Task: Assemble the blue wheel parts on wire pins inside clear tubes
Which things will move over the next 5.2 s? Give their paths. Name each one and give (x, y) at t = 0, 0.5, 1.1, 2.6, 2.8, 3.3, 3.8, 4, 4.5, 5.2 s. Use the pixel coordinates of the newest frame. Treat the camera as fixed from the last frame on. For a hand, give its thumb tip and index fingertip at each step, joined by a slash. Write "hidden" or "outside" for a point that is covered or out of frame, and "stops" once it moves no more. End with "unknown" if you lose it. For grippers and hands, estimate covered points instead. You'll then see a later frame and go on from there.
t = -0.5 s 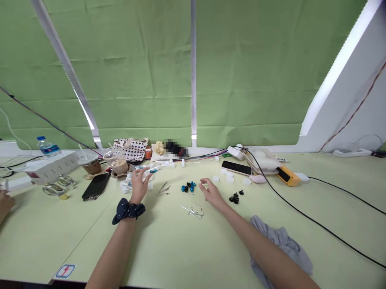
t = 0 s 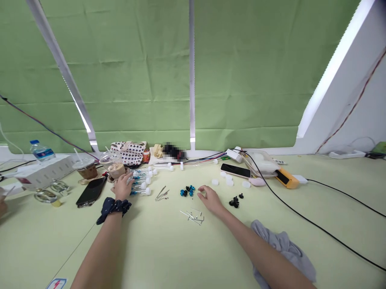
blue wheel part: hidden hidden (180, 191) (153, 178) (153, 179) (161, 183) (189, 191) (189, 191) (190, 192) (178, 187)
straight metal pin: hidden hidden hidden (163, 192) (164, 192) (174, 190) (193, 189) (192, 188) (190, 190) (176, 181)
left hand: (133, 178)/(133, 173) (164, 182)/(165, 178) (182, 193)/(184, 189) (154, 180)/(156, 178) (154, 180)/(156, 178) (164, 185)/(162, 183) (192, 201)/(189, 197) (191, 201)/(189, 197) (192, 201)/(194, 194) (177, 186)/(181, 184)
right hand: (200, 194)/(199, 191) (200, 196)/(198, 192) (200, 197)/(196, 194) (167, 191)/(164, 192) (167, 192)/(166, 193) (176, 189)/(174, 190) (195, 185)/(196, 185) (195, 184)/(196, 184) (194, 188)/(195, 188) (196, 207)/(197, 205)

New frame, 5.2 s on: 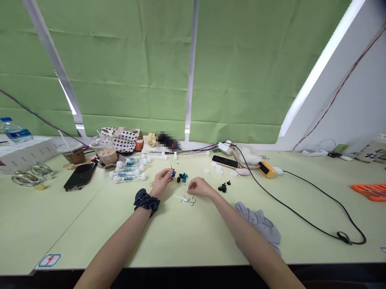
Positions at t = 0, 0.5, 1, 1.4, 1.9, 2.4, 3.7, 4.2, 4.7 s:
small hex key: (189, 192) (187, 191) (189, 183) (190, 182) (186, 185) (185, 185) (185, 185) (185, 185) (184, 178)
left hand: (172, 171)/(175, 170) (173, 172)/(175, 171) (172, 172)/(174, 171) (172, 172)/(175, 171) (172, 172)/(175, 171) (172, 173)/(175, 172) (173, 172)/(177, 172) (178, 178)/(177, 174) (180, 180)/(178, 177)
right hand: (189, 192)/(189, 191) (189, 191)/(188, 191) (191, 183)/(189, 184) (190, 182)/(189, 184) (189, 185)/(185, 184) (190, 185)/(185, 185) (190, 184)/(185, 185) (192, 182)/(186, 182) (187, 178)/(183, 177)

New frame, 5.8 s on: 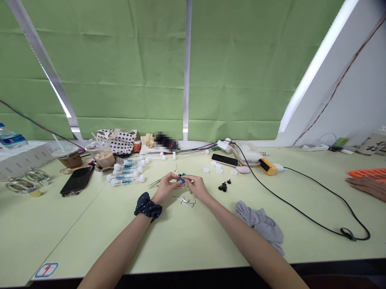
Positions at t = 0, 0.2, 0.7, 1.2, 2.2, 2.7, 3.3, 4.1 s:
right hand: (186, 180)/(181, 178) (186, 180)/(182, 181) (188, 179)/(187, 181) (189, 178)/(186, 180) (188, 178)/(188, 185) (188, 179)/(187, 182) stops

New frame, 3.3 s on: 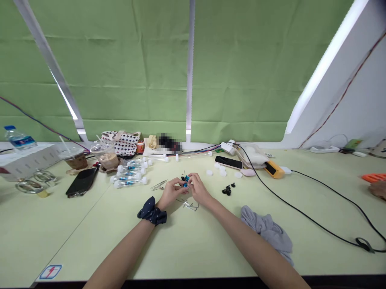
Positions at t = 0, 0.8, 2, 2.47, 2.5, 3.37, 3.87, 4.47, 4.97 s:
blue wheel part: (185, 185) (184, 184) (184, 185) (177, 180) (177, 180) (175, 179) (179, 180) (187, 184) (187, 183)
straight metal pin: (185, 178) (184, 177) (187, 178) (176, 173) (176, 173) (171, 173) (174, 177) (182, 183) (182, 185)
small hex key: (190, 184) (190, 184) (188, 186) (189, 190) (189, 190) (193, 195) stops
small black knob: hidden hidden hidden hidden hidden hidden (205, 187) (196, 182) (192, 183)
left hand: (189, 189)/(186, 186) (187, 188)/(185, 185) (187, 188)/(188, 185) (180, 180)/(179, 177) (180, 180)/(179, 177) (178, 179)/(178, 178) (177, 179)/(177, 176) (187, 187)/(186, 183) (187, 187)/(186, 183)
right hand: (190, 183)/(189, 184) (190, 184)/(188, 184) (190, 187)/(188, 189) (192, 189)/(191, 192) (192, 190)/(191, 193) (221, 190)/(215, 186) (206, 187)/(206, 185) (195, 180)/(197, 179) (191, 181)/(193, 180)

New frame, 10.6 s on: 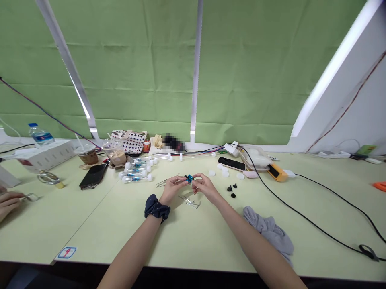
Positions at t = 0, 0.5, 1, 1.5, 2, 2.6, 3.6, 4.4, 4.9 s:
blue wheel part: (189, 181) (192, 184) (191, 183) (189, 181) (190, 182) (192, 184) (190, 181) (189, 183) (200, 179)
straight metal pin: (184, 181) (187, 185) (185, 184) (184, 182) (184, 182) (187, 185) (187, 182) (191, 180) (200, 177)
left hand: (188, 184)/(187, 181) (191, 187)/(189, 185) (189, 186)/(188, 183) (187, 183)/(187, 181) (189, 184)/(188, 182) (190, 187)/(189, 184) (188, 184)/(188, 181) (193, 184)/(193, 183) (174, 161)/(174, 158)
right hand: (194, 180)/(193, 178) (195, 178)/(195, 179) (195, 178)/(195, 186) (193, 181)/(193, 181) (194, 179)/(194, 181) (194, 179)/(195, 179) (192, 182)/(193, 179) (193, 180)/(191, 176) (202, 172)/(198, 176)

